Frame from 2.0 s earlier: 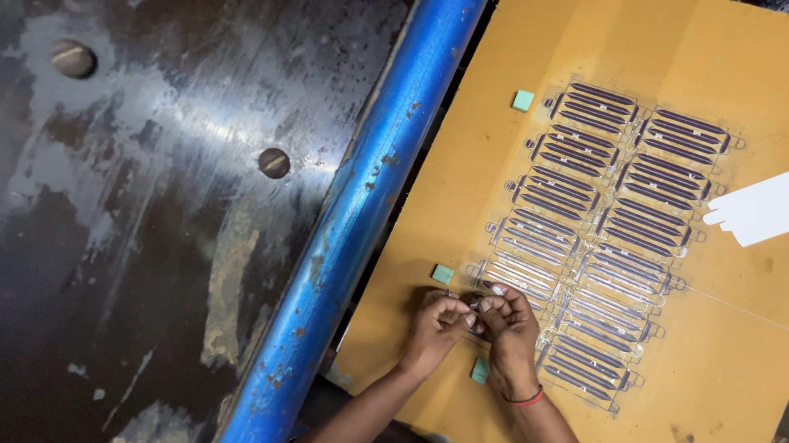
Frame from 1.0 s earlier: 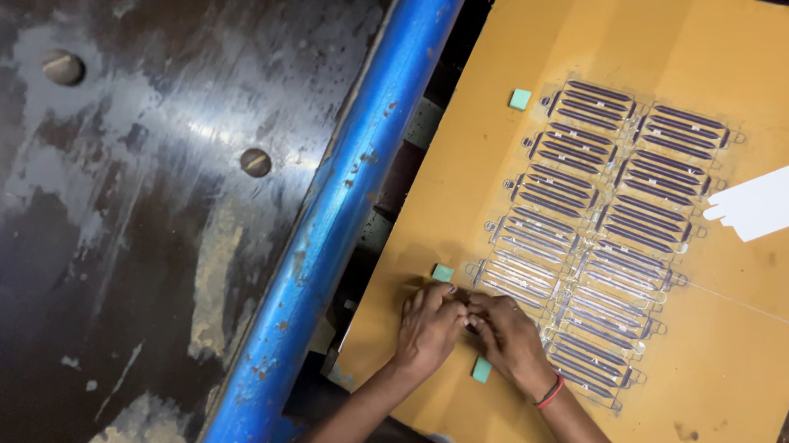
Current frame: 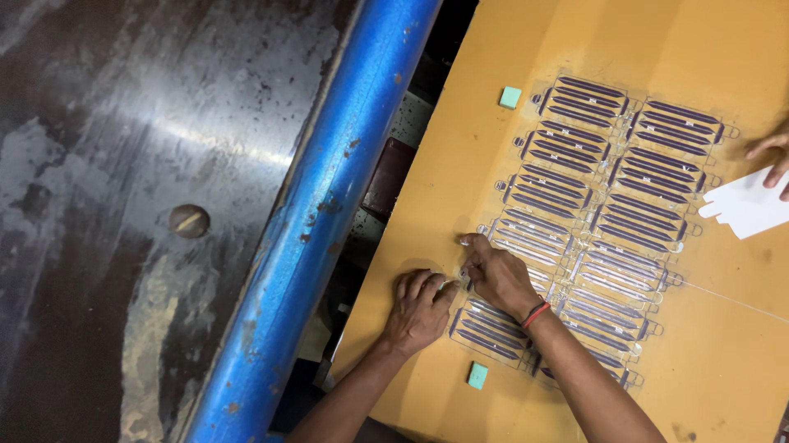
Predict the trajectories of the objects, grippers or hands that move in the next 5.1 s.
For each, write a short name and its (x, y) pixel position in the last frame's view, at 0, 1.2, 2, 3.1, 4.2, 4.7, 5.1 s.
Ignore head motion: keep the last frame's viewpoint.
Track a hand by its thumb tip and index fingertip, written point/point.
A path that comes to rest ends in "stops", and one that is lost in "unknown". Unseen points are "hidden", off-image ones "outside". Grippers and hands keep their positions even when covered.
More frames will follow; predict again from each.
small thin metal blade: (470, 282) (470, 281) (470, 281) (482, 303) (475, 279) (471, 278) (475, 271)
tiny dark creasing tab piece: hidden hidden hidden (447, 294) hidden (465, 276) (467, 274)
right hand: (474, 270)/(466, 240) (469, 268)/(466, 240) (470, 269)/(468, 242) (481, 312)/(487, 294) (480, 267)/(471, 234) (475, 267)/(467, 235) (480, 275)/(479, 265)

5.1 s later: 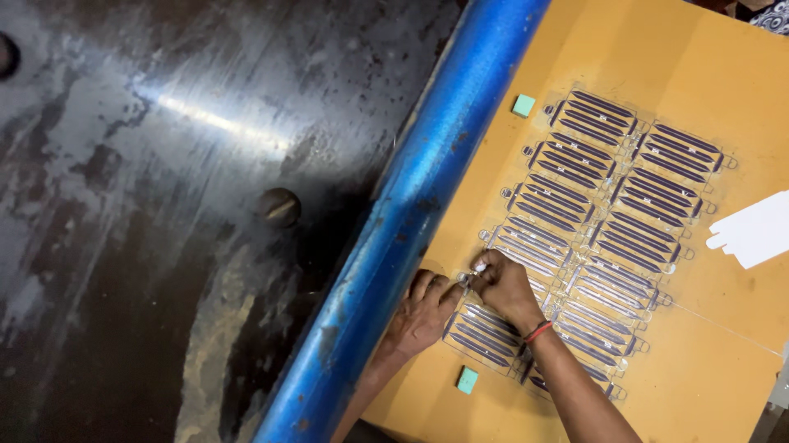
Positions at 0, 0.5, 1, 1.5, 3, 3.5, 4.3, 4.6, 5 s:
tiny dark creasing tab piece: (464, 279) (462, 280) (463, 280) (465, 281) (454, 274) (455, 275) (454, 274) (452, 276) (445, 282)
left hand: (448, 306)/(458, 287) (445, 306)/(456, 287) (444, 307)/(456, 287) (444, 304)/(454, 284) (434, 285)/(447, 274) (424, 283)/(447, 272) (429, 292)/(445, 277) (427, 294)/(444, 277) (422, 307)/(439, 286)
right hand: (476, 282)/(476, 271) (467, 278)/(472, 278) (466, 280)/(474, 279) (480, 277)/(481, 268) (451, 321)/(451, 300) (459, 321)/(456, 303) (457, 324)/(454, 305) (457, 321)/(454, 303) (464, 319)/(451, 299)

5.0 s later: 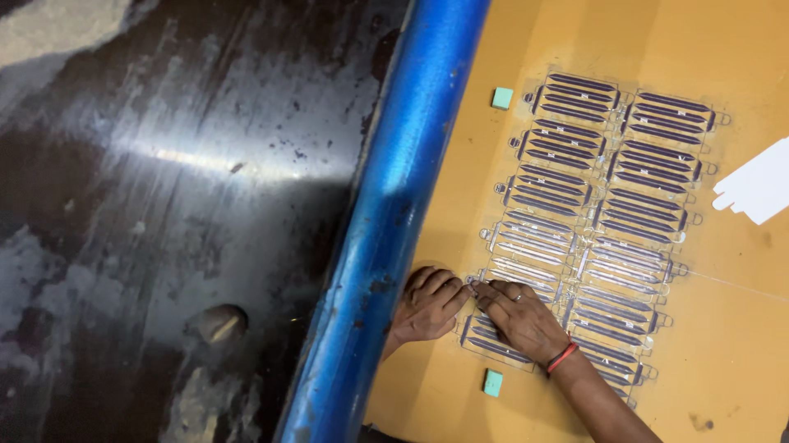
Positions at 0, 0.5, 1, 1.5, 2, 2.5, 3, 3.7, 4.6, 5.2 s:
right hand: (499, 318)/(482, 299) (500, 323)/(483, 303) (505, 310)/(495, 300) (500, 314)/(489, 302) (501, 294)/(476, 279) (505, 295)/(477, 278) (504, 295)/(477, 277) (506, 284)/(490, 273) (501, 290)/(480, 276) (503, 288)/(483, 274)

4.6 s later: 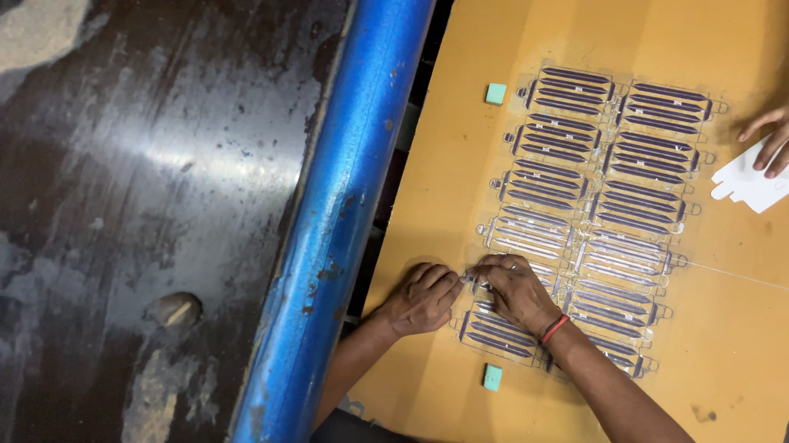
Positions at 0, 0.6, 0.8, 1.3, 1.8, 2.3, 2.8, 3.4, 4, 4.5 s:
small thin metal blade: hidden hidden hidden hidden hidden hidden (579, 351) (495, 393) (493, 290) (471, 297)
tiny dark creasing tab piece: (469, 277) (468, 277) (482, 260) stops
left hand: (450, 307)/(458, 282) (449, 304)/(457, 281) (447, 302)/(460, 282) (436, 301)/(445, 278) (616, 266)/(644, 245) (714, 226)/(753, 207) (565, 369)/(576, 307) (484, 402)/(476, 350) (451, 345)/(462, 319) (445, 325)/(454, 301)
right hand: (495, 287)/(473, 273) (497, 284)/(477, 271) (504, 290)/(488, 281) (584, 267)/(591, 255) (785, 238)/outside outside (588, 362)/(601, 330) (490, 398)/(497, 371) (501, 295)/(502, 268) (468, 283)/(462, 254)

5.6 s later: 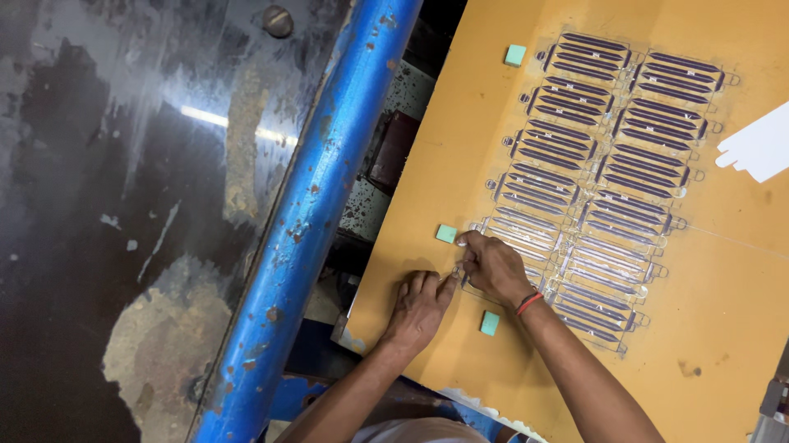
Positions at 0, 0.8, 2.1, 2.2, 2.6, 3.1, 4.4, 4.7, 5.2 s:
small thin metal blade: (464, 276) (464, 277) (464, 275) (465, 274) (478, 274) (469, 312) (465, 275) stops
tiny dark creasing tab piece: (457, 273) (457, 273) (458, 273) (459, 273) (447, 290) (462, 316) (456, 273) stops
left hand: (440, 302)/(452, 274) (439, 305)/(453, 277) (441, 303)/(451, 276) (442, 303)/(451, 276) (440, 307)/(433, 259) (458, 323)/(450, 275) (441, 306)/(452, 280) stops
right hand: (464, 262)/(463, 243) (463, 266)/(464, 245) (465, 265)/(467, 242) (466, 265)/(468, 242) (483, 274)/(479, 263) (471, 319)/(467, 295) (470, 263)/(472, 249) (463, 276)/(470, 263) (464, 273)/(470, 262)

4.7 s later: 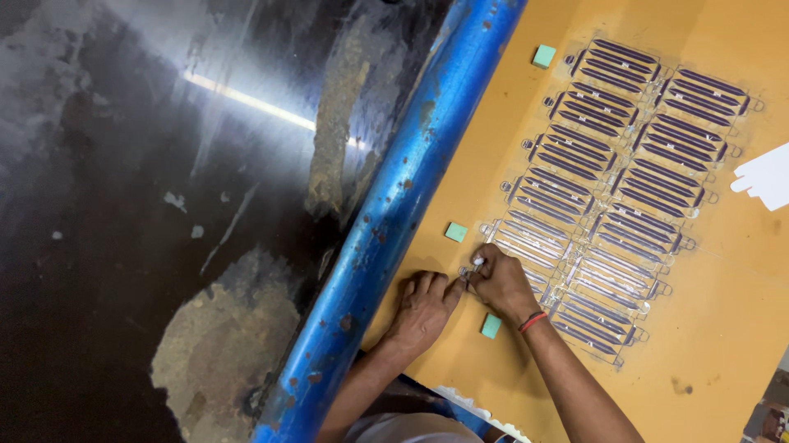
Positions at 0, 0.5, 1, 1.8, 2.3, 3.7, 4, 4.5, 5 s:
small thin metal blade: (471, 276) (472, 276) (473, 276) (475, 273) (475, 274) (507, 300) hidden hidden hidden
left hand: (447, 304)/(460, 279) (446, 305)/(458, 278) (445, 307)/(458, 279) (446, 307)/(457, 279) (446, 306)/(460, 278) (441, 309)/(455, 285) (438, 302)/(452, 279) (437, 266)/(457, 261) (435, 269)/(456, 266)
right hand: (470, 278)/(478, 265) (471, 275)/(478, 265) (470, 273)/(479, 264) (474, 272)/(482, 262) (473, 272)/(480, 262) (508, 305)/(513, 299) (512, 326)/(516, 317) (460, 306)/(462, 285) (458, 309)/(461, 286)

